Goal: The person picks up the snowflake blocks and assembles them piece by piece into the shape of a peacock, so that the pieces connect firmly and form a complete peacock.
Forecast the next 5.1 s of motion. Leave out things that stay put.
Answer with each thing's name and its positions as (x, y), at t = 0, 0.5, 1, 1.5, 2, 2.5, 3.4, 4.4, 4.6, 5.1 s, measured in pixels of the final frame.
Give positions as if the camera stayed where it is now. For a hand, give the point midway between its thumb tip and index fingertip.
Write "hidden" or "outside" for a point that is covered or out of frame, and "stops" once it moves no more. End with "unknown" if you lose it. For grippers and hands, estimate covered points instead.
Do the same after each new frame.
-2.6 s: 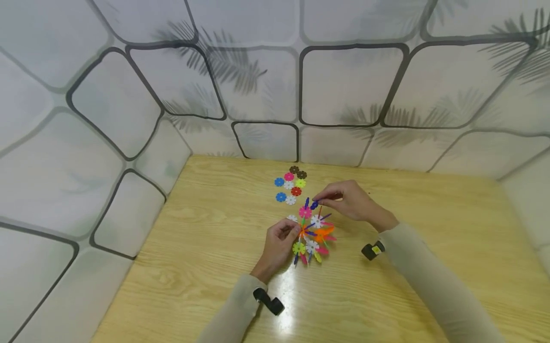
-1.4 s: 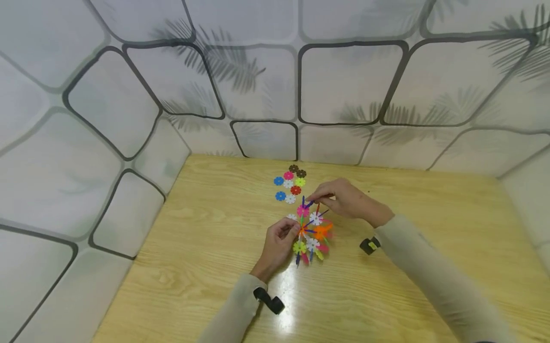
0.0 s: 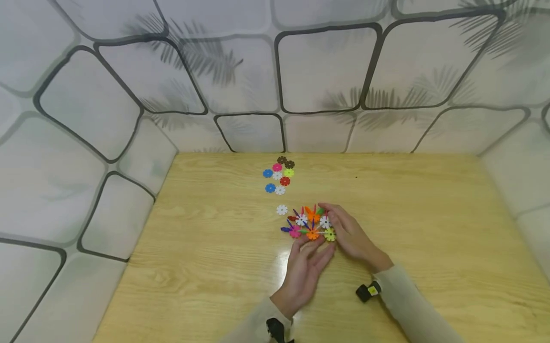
white snowflake block: (282, 210) (282, 210) (281, 210) (281, 206) (280, 197) stops
red snowflake block: (284, 181) (284, 181) (284, 181) (284, 182) (286, 184) (286, 191) (283, 193) (274, 191) (273, 191) (272, 195)
yellow-green snowflake block: (289, 172) (289, 172) (289, 172) (289, 172) (289, 172) (289, 172) (289, 172) (287, 190) (288, 187) (285, 196)
left hand: (314, 238) (313, 244) (282, 211) (281, 208) (280, 200) stops
right hand: (325, 208) (332, 194) (285, 178) (286, 184) (287, 190) (289, 191) (284, 191) (289, 191) (290, 192) (287, 201)

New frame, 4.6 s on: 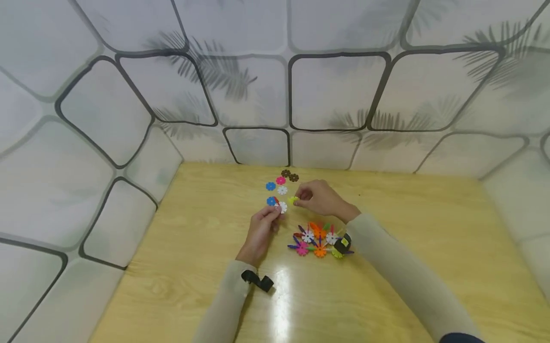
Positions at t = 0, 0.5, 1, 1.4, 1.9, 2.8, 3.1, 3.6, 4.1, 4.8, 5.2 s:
red snowflake block: (278, 203) (277, 207) (270, 204) (267, 203) (266, 201) (268, 206) (269, 207) (264, 202) (265, 200) (275, 205) (280, 206)
yellow-green snowflake block: (293, 200) (290, 209) (283, 200) (282, 200) (281, 198) (280, 199) (279, 200) (280, 196) (282, 201) (292, 208) (293, 216)
white snowflake block: (282, 190) (282, 190) (282, 190) (283, 192) (287, 201) (282, 207) (282, 208) (280, 207) (280, 210) (284, 216) hidden
white snowflake block: (278, 202) (278, 202) (278, 202) (278, 202) (278, 202) (278, 202) (278, 202) (278, 202) (278, 202) (293, 191) (285, 199)
left hand: (282, 210) (282, 214) (275, 209) (272, 209) (273, 205) (277, 209) (279, 210) (274, 207) (271, 206) (279, 212) (281, 213)
right hand: (294, 205) (292, 213) (285, 200) (286, 198) (287, 205) (284, 211) (284, 211) (289, 209) (283, 207) (297, 188) (288, 193)

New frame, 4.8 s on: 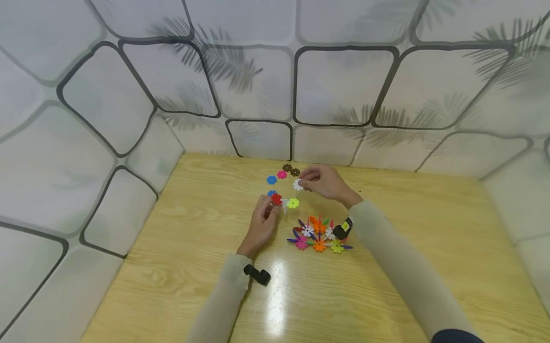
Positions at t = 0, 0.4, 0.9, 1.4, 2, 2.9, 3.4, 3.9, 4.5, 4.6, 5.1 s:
multicolored snowflake block assembly: (319, 235) (319, 235) (319, 235) (319, 235) (319, 235) (319, 235) (319, 235) (320, 236) (320, 239) (321, 240) (335, 220)
dark blue snowflake block: (291, 240) (291, 240) (291, 240) (291, 240) (291, 240) (291, 240) (291, 240) (292, 241) (296, 248) (298, 250) hidden
white snowflake block: (284, 204) (287, 207) (290, 212) (289, 216) hidden hidden hidden hidden hidden hidden hidden
red snowflake block: (277, 199) (282, 200) (285, 205) (287, 208) (286, 205) (286, 205) (283, 202) (284, 203) (284, 205) (284, 205) (300, 212)
yellow-green snowflake block: (293, 203) (294, 211) (294, 219) (292, 223) (297, 215) (290, 218) (287, 217) (289, 219) (289, 219) (289, 220) (302, 229)
white snowflake block: (298, 185) (289, 193) (294, 199) (295, 203) (294, 199) (294, 203) (290, 201) (292, 203) (291, 203) (292, 203) (308, 210)
left hand: (280, 206) (282, 208) (286, 209) (286, 211) (282, 206) (286, 207) (282, 204) (284, 206) (284, 206) (284, 206) (299, 212)
right hand: (298, 183) (290, 188) (293, 194) (294, 199) (295, 194) (295, 198) (318, 220) (316, 233) (319, 238) (321, 237) (342, 216)

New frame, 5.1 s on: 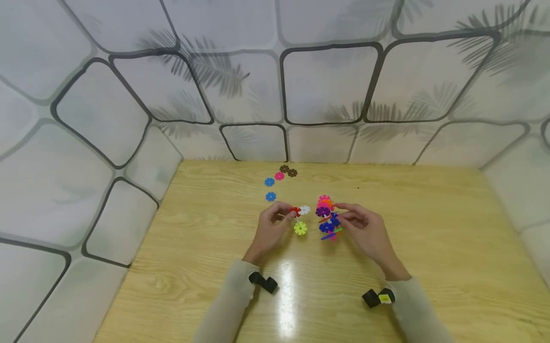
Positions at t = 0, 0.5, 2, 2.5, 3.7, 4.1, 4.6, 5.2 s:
multicolored snowflake block assembly: (327, 218) (335, 220) (322, 222) (316, 229) (310, 233) stops
red snowflake block: (297, 212) (307, 217) (305, 220) hidden hidden hidden hidden hidden
yellow-green snowflake block: (300, 229) (307, 235) (307, 241) (312, 250) (319, 245) stops
white snowflake block: (304, 210) (317, 217) (312, 214) hidden (310, 236) stops
brown snowflake block: (292, 172) (292, 172) (292, 172) (292, 172) (292, 172) (292, 172) (291, 190) (285, 189)
left hand: (295, 212) (306, 217) (306, 222) (312, 230) (274, 195) (272, 194) (279, 190) (277, 189)
right hand: (338, 214) (342, 216) (338, 209) (332, 203) (317, 186) (291, 178) (292, 190) (288, 191)

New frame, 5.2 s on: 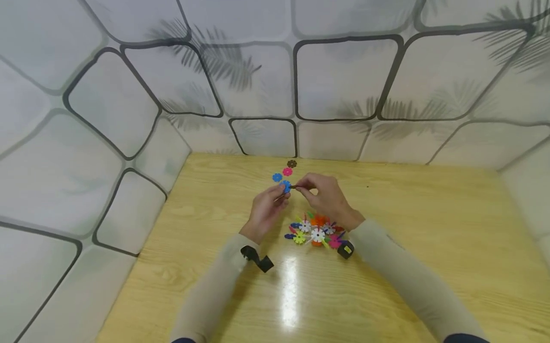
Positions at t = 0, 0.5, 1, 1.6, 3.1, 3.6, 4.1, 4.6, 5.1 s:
light blue snowflake block: (286, 187) (291, 198) (287, 197) (288, 198) (283, 202) (281, 200) (283, 199) (277, 192) (278, 189)
brown snowflake block: (294, 187) (291, 189) (281, 189) (284, 190) (279, 194) (277, 192) (275, 196) (268, 191) (269, 192)
brown snowflake block: (291, 164) (291, 164) (297, 172) (295, 194) (288, 198) (288, 195) (286, 191) (278, 183) (276, 184)
pink snowflake block: (287, 171) (287, 171) (287, 171) (287, 171) (287, 171) (287, 171) (299, 189) (297, 189) (288, 191)
left hand: (285, 186) (289, 197) (286, 201) (287, 199) (282, 204) (279, 200) (281, 203) (277, 195) (278, 193)
right hand: (296, 189) (293, 183) (298, 178) (299, 193) (291, 198) (292, 180) (300, 189) (299, 192) (289, 195)

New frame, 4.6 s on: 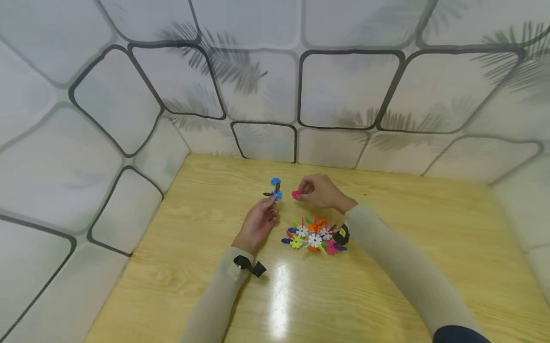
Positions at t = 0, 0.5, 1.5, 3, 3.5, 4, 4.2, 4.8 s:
light blue snowflake block: (277, 195) (278, 193) (274, 195) (283, 197) (284, 193) (284, 195) (283, 196) (288, 198)
brown snowflake block: (268, 194) (269, 195) (266, 198) (274, 199) (278, 198) (279, 199) stops
pink snowflake block: (297, 193) (288, 195) (283, 200) (291, 201) (286, 199) (285, 201) (283, 202) (286, 206)
light blue snowflake block: (275, 181) (275, 181) (275, 181) (303, 197) (298, 199) (297, 202) stops
left hand: (276, 199) (278, 197) (278, 200) (285, 202) (284, 200) (285, 202) (286, 203) (288, 207)
right hand: (298, 197) (289, 199) (286, 196) (302, 196) (301, 198) (299, 202) (299, 203) (299, 207)

